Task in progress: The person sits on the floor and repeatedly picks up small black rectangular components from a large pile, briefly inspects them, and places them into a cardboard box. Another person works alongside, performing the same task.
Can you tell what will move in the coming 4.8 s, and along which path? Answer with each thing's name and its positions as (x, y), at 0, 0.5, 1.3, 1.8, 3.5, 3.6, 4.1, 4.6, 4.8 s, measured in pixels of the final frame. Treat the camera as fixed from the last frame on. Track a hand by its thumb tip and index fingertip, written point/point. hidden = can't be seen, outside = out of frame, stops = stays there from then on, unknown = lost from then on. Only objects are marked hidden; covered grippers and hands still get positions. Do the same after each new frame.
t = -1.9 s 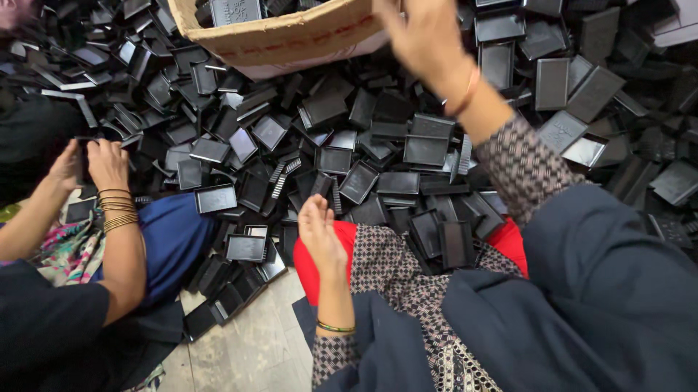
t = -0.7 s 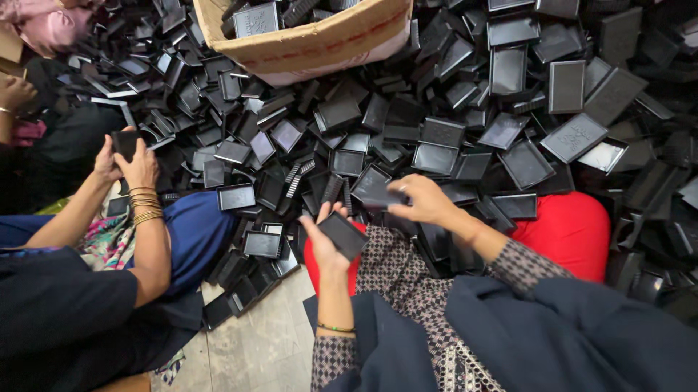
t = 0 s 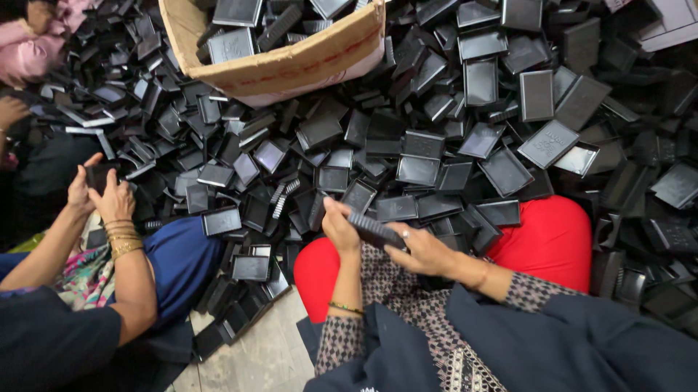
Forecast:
black plastic case half: hidden hidden (375, 226) (369, 255) hidden hidden hidden hidden hidden
black plastic case half: hidden hidden hidden hidden (403, 218) (403, 218) (383, 227) (336, 253) (362, 223)
black ribbed case half: hidden hidden hidden hidden (360, 186) (360, 186) (360, 186) (349, 191) (366, 217)
left hand: (336, 202)/(353, 207) (322, 210)/(344, 202) (364, 211)/(368, 203) (355, 223)/(361, 219) (327, 221)/(328, 212) (324, 226)/(324, 219) (379, 224)/(358, 209) (299, 237)/(323, 220) (331, 209)/(352, 198)

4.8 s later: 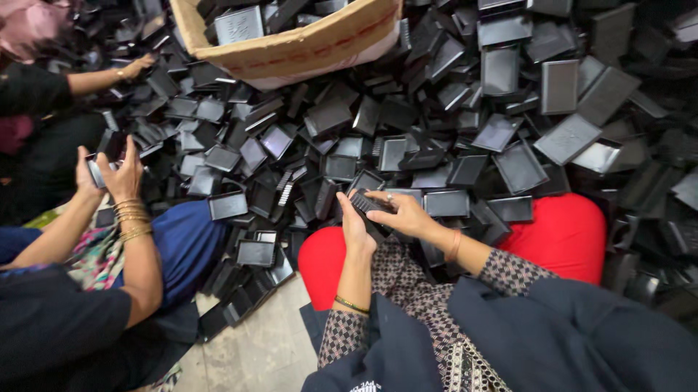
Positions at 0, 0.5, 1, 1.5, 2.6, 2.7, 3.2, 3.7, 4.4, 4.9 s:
black plastic case half: (369, 212) (382, 217) hidden hidden hidden hidden hidden hidden hidden hidden
black ribbed case half: (372, 206) (384, 213) hidden hidden hidden hidden hidden hidden hidden hidden
black plastic case half: hidden (402, 200) (402, 200) (385, 212) (381, 208) (383, 206) (388, 212) hidden hidden hidden
black plastic case half: hidden hidden hidden hidden hidden hidden hidden (395, 196) (374, 223) (364, 249)
left hand: (337, 197)/(359, 186) (341, 196)/(367, 202) (321, 204)/(341, 192) (372, 200)/(365, 195) (347, 190)/(374, 177) (343, 189)/(374, 178) (385, 200)/(371, 175) (341, 207)/(337, 201) (361, 208)/(354, 190) (340, 217)/(356, 215)
right hand: (371, 216)/(365, 194) (396, 239)/(394, 210) (366, 41)/(370, 19) (400, 212)/(400, 202) (401, 216)/(401, 185) (397, 227)/(395, 198) (403, 218)/(394, 209) (375, 60)/(384, 50) (386, 208)/(389, 211) (371, 174)/(369, 165)

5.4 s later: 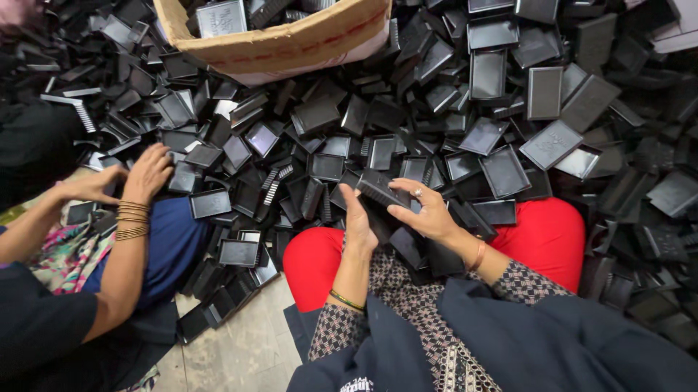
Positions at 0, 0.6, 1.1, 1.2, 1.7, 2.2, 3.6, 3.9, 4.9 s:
black plastic case half: (377, 194) (376, 213) hidden hidden hidden hidden hidden hidden hidden
black ribbed case half: (384, 188) (379, 209) hidden hidden hidden hidden hidden hidden hidden
black plastic case half: hidden hidden hidden hidden (377, 192) (363, 238) (368, 204) hidden hidden
black ribbed case half: hidden hidden hidden hidden hidden (404, 202) (376, 193) hidden hidden
left hand: (345, 186)/(373, 178) (330, 186)/(359, 193) (312, 196)/(336, 186) (319, 204)/(340, 197) (396, 209)/(357, 183) (353, 207)/(357, 203) (365, 198)/(350, 175) (332, 204)/(333, 197) (350, 211)/(347, 206)
right hand: (391, 211)/(391, 187) (390, 229)/(390, 203) (359, 17)/(366, 5) (368, 100)/(373, 91) (397, 207)/(394, 199) (414, 208)/(411, 207) (396, 206)/(393, 185) unknown

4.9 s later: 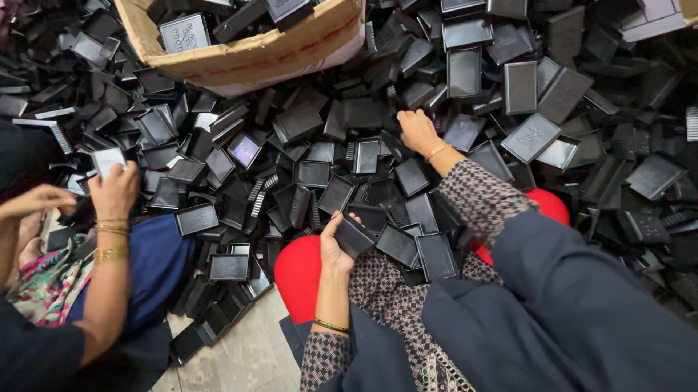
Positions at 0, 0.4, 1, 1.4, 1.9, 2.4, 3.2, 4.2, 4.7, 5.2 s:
black plastic case half: (353, 236) (360, 234) (347, 238) (353, 251) (369, 191) (363, 208) hidden hidden hidden hidden
black ribbed case half: hidden hidden hidden (334, 179) (375, 187) (369, 208) hidden hidden hidden hidden
black plastic case half: hidden hidden hidden hidden hidden hidden hidden (331, 209) (356, 198) (348, 157)
black ribbed case half: hidden hidden hidden hidden hidden hidden hidden (353, 160) (362, 195) (352, 152)
left hand: (340, 216)/(337, 211) (350, 213)/(344, 206) (329, 216)/(338, 216) (336, 226)/(339, 225) (364, 193)/(366, 189) (341, 195)/(345, 179) (299, 192)/(296, 188) (292, 200)/(315, 182) (335, 190)/(344, 174) (327, 190)/(320, 171)
right hand: (399, 129)/(395, 116) (390, 138)/(392, 118) (398, 153)/(400, 141) (340, 191)/(339, 188) (384, 216)/(385, 176) (373, 234)/(372, 200) outside (350, 179)/(351, 150) (364, 217)/(359, 189) (370, 166)/(370, 141)

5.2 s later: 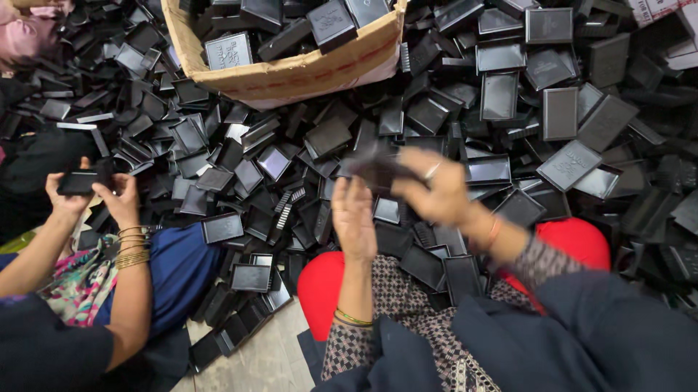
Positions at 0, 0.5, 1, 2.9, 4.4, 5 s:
black plastic case half: hidden hidden hidden hidden (325, 222) (387, 229)
black ribbed case half: hidden hidden hidden hidden (357, 178) (394, 220)
left hand: (352, 205)/(344, 185) (321, 199)/(325, 197) (327, 200)/(322, 187) (368, 198)/(369, 190) (313, 210)/(316, 199) (363, 208)/(387, 199)
right hand: (398, 184)/(399, 160) (382, 191)/(371, 160) (308, 182)/(320, 173) (402, 23)/(412, 33) (362, 167)/(366, 159) (404, 232)/(404, 211)

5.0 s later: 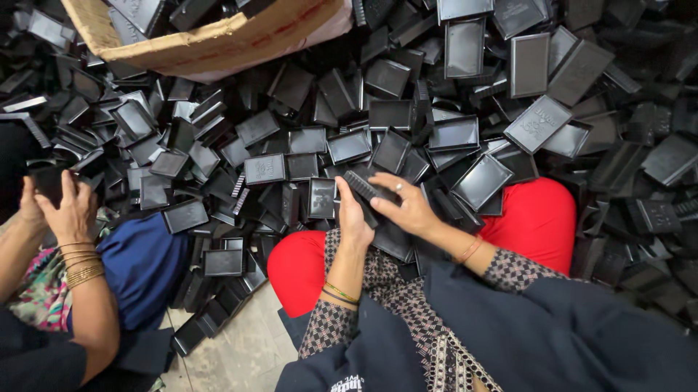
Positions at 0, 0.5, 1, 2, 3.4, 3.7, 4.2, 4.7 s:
black plastic case half: (361, 199) (375, 203) hidden hidden hidden hidden hidden hidden
black plastic case half: hidden hidden hidden hidden (393, 131) (388, 126) (332, 196) (357, 178)
black ribbed case half: hidden hidden hidden hidden hidden hidden (382, 87) (366, 172)
left hand: (335, 180)/(360, 167) (324, 179)/(347, 181) (283, 162)/(302, 150) (336, 188)/(346, 186) (309, 165)/(310, 157) (319, 168)/(319, 163) (299, 176)/(317, 165) (321, 167)/(347, 148)
right hand: (378, 202)/(376, 180) (393, 218)/(394, 188) unknown

